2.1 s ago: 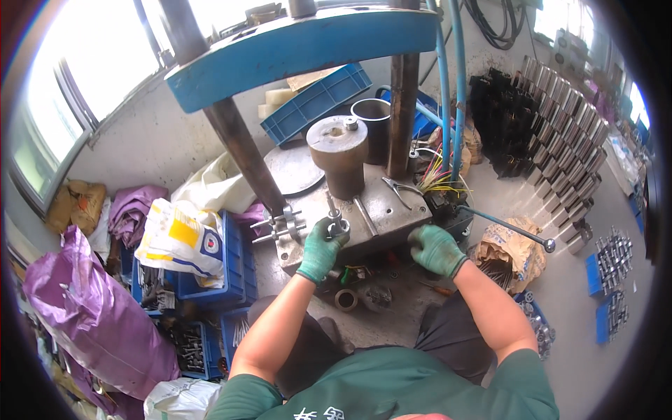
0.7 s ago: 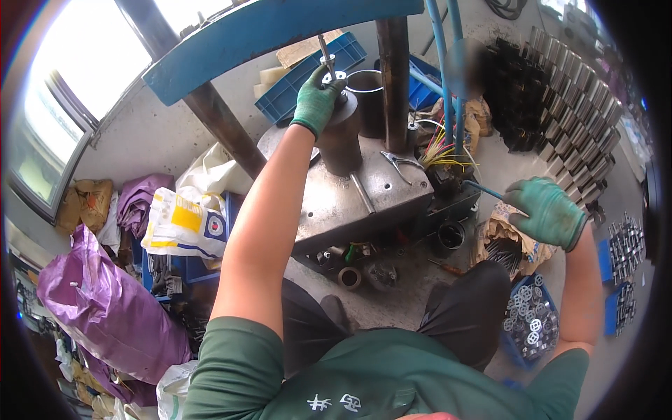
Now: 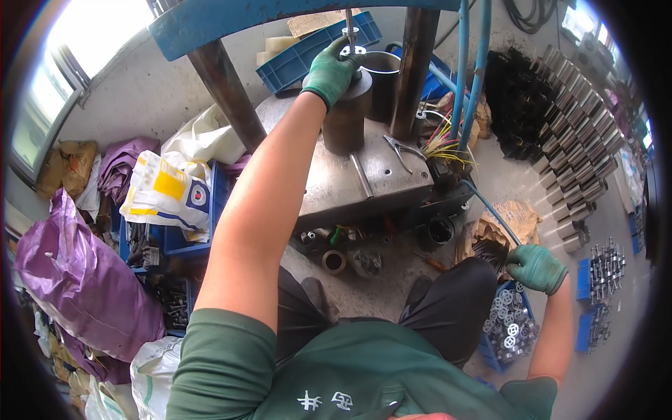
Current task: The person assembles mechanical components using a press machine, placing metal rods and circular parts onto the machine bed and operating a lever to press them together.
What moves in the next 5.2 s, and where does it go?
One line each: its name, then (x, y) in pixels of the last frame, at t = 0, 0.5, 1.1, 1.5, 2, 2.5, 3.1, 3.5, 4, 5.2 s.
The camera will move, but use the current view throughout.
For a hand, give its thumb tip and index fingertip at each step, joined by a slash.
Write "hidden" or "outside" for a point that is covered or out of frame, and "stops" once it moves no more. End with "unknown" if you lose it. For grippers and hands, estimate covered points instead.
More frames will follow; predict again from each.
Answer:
blue lever with metal ball knob: (500, 220) (498, 213) (501, 209) (518, 168) (499, 222) (500, 215) (500, 213) (502, 212) (517, 159) (505, 209)
steel shaft with discs: (352, 49) (352, 49) (352, 50) (355, 51) (353, 49) (354, 50) (354, 51) (354, 51) (355, 51) (425, 227)
left hand: (363, 58)/(353, 41) (365, 57)/(354, 39) (364, 56)/(357, 44) (364, 53)/(362, 47) (364, 53)/(362, 48) (366, 54)/(362, 49) (366, 53)/(361, 49) (367, 54)/(361, 49) (367, 56)/(358, 47) (405, 248)/(418, 226)
right hand: (512, 270)/(510, 265) (517, 259)/(511, 249) (528, 237)/(525, 224) (559, 112)/(562, 98) (514, 272)/(508, 262) (519, 264)/(512, 255) (524, 254)/(516, 243) (528, 245)/(522, 233) (553, 93)/(556, 85) (432, 225)/(435, 211)

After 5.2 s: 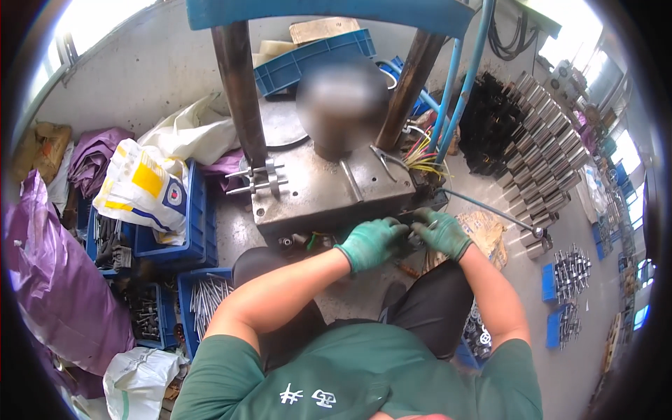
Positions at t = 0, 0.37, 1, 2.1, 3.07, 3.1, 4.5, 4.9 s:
steel shaft with discs: (411, 231) (489, 296) hidden hidden hidden hidden hidden hidden
white plastic tube: hidden hidden hidden hidden hidden hidden (187, 285) (363, 204)
left hand: (393, 250)/(405, 230) (373, 263)/(386, 245) (346, 244)/(361, 225) (220, 347)/(215, 345) (256, 397)/(257, 397) (256, 397)/(257, 397) (186, 292)/(182, 285) (369, 177)/(365, 189)
right hand: (417, 230)/(418, 217) (491, 294)/(491, 295) (468, 395)/(468, 394) (429, 231)/(424, 229) (428, 221)/(423, 220) (428, 221)/(424, 220) (359, 239)/(346, 212) (348, 228)/(343, 218)

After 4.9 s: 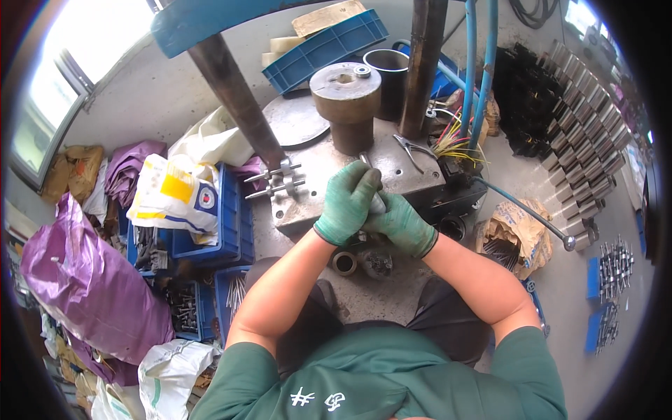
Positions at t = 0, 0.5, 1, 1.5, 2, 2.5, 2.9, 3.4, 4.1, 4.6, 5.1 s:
steel shaft with discs: (279, 188) (279, 188) (279, 188) (279, 188) (279, 188) (279, 188) (279, 188) (279, 187) (297, 190) (329, 168) (345, 181)
white plastic tube: (375, 204) (400, 176) (407, 142) (395, 139) (387, 188) (127, 169) hidden hidden hidden hidden hidden
small steel bearing: hidden hidden hidden hidden hidden hidden hidden hidden (420, 138) (358, 69) (370, 73)
left hand: (375, 175)/(375, 186) (370, 165)/(378, 164) (350, 168)/(365, 169) (338, 162)/(364, 165) (363, 172)/(369, 173) (122, 191)/(135, 179) (142, 219)/(151, 214) (251, 184)/(261, 184) (316, 172)/(318, 167) (343, 181)/(343, 169) (349, 190)/(345, 182)
right hand: (360, 230)/(356, 218) (413, 168)/(407, 169) (398, 152)/(405, 130) (404, 136)/(413, 111) (396, 186)/(388, 174) (406, 173)/(391, 159) (431, 151)/(422, 130) (401, 149)/(400, 132) (415, 139)/(419, 132) (375, 74)/(378, 64) (367, 74)/(369, 66)

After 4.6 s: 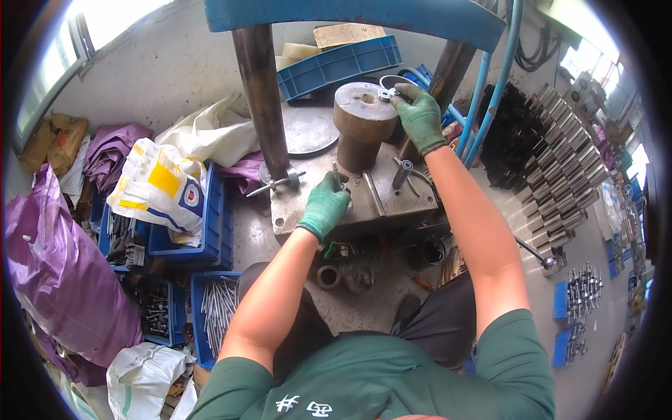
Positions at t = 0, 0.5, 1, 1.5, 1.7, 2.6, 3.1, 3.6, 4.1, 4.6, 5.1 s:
blue lever with metal ball knob: (520, 243) (520, 243) (520, 243) (520, 243) (520, 243) (503, 235) (496, 247) (497, 246) (514, 228) (512, 223) (496, 240)
steel shaft with discs: (338, 183) (352, 197) (353, 196) (397, 71) (403, 73) (398, 75) stops
left hand: (348, 197)/(348, 185) (354, 207)/(348, 198) (351, 216)/(350, 199) (388, 83)/(379, 61) (396, 82)/(388, 59) (402, 86)/(393, 65) (402, 87)/(393, 66) (401, 87)/(391, 64) (400, 81)/(396, 74) stops
right hand: (399, 102)/(402, 93) (389, 100)/(392, 93) (424, 206)/(425, 195) (410, 242)/(406, 231) (410, 252)/(406, 239) (522, 273)/(517, 255) (507, 295)/(505, 291) (512, 292)/(505, 285) (543, 219)/(544, 207) (546, 211)/(545, 196) (516, 284)/(510, 278)

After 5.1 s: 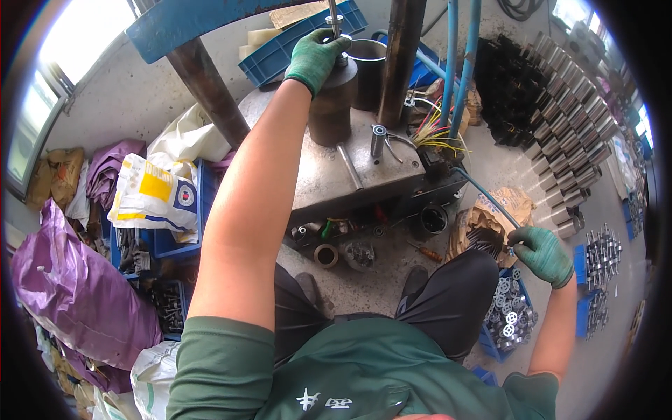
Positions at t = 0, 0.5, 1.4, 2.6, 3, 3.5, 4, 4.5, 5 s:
blue lever with metal ball knob: (494, 199) (495, 205) (509, 190) stops
steel shaft with discs: (337, 37) (338, 37) (340, 36) (403, 234) (452, 209) (499, 365) hidden hidden hidden
steel shaft with discs: hidden hidden hidden (253, 169) (253, 169) (253, 169) (253, 169) (261, 156) (244, 157)
left hand: (350, 41)/(345, 36) (351, 41)/(345, 35) (353, 43)/(346, 38) (395, 252)/(409, 223) (330, 180)/(333, 156) (210, 160)/(218, 160) (213, 159)/(221, 159) (248, 156)/(249, 154) (253, 157)/(250, 159)
right hand: (518, 251)/(512, 244) (518, 255)/(511, 248) (545, 184)/(543, 173) (426, 251)/(439, 217) (450, 213)/(455, 207) (510, 352)/(511, 356) (465, 369)/(466, 370) (482, 267)/(486, 251) (384, 145)/(384, 127)

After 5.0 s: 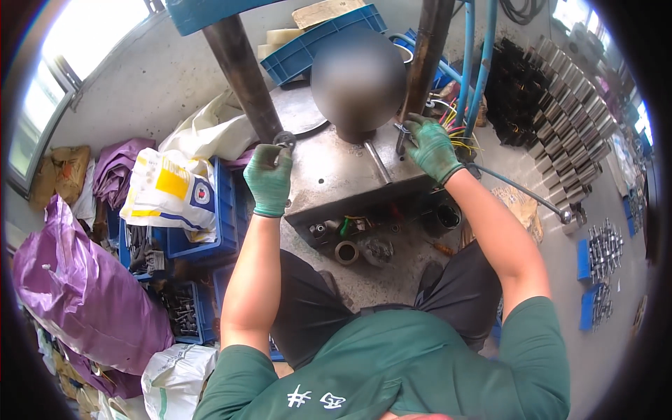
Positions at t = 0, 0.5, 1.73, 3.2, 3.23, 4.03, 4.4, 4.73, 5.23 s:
blue lever with metal ball knob: (523, 189) (523, 189) (523, 189) (523, 189) (523, 189) (508, 185) (505, 197) (506, 198) (506, 191)
steel shaft with discs: (280, 149) (317, 164) (312, 159) (366, 39) stops
left hand: (284, 151)/(281, 153) (328, 154)/(321, 154) (324, 175)/(315, 163) (369, 48)/(363, 38) (368, 48)/(362, 38) (372, 48)/(360, 28) stops
right hand: (407, 142)/(406, 125) (405, 132)/(409, 122) (412, 196)/(411, 186) (471, 222)/(464, 201) (483, 217)/(476, 196) (527, 220)/(523, 206) (522, 249)/(518, 240) (522, 245)/(517, 237) (527, 231)/(521, 219)

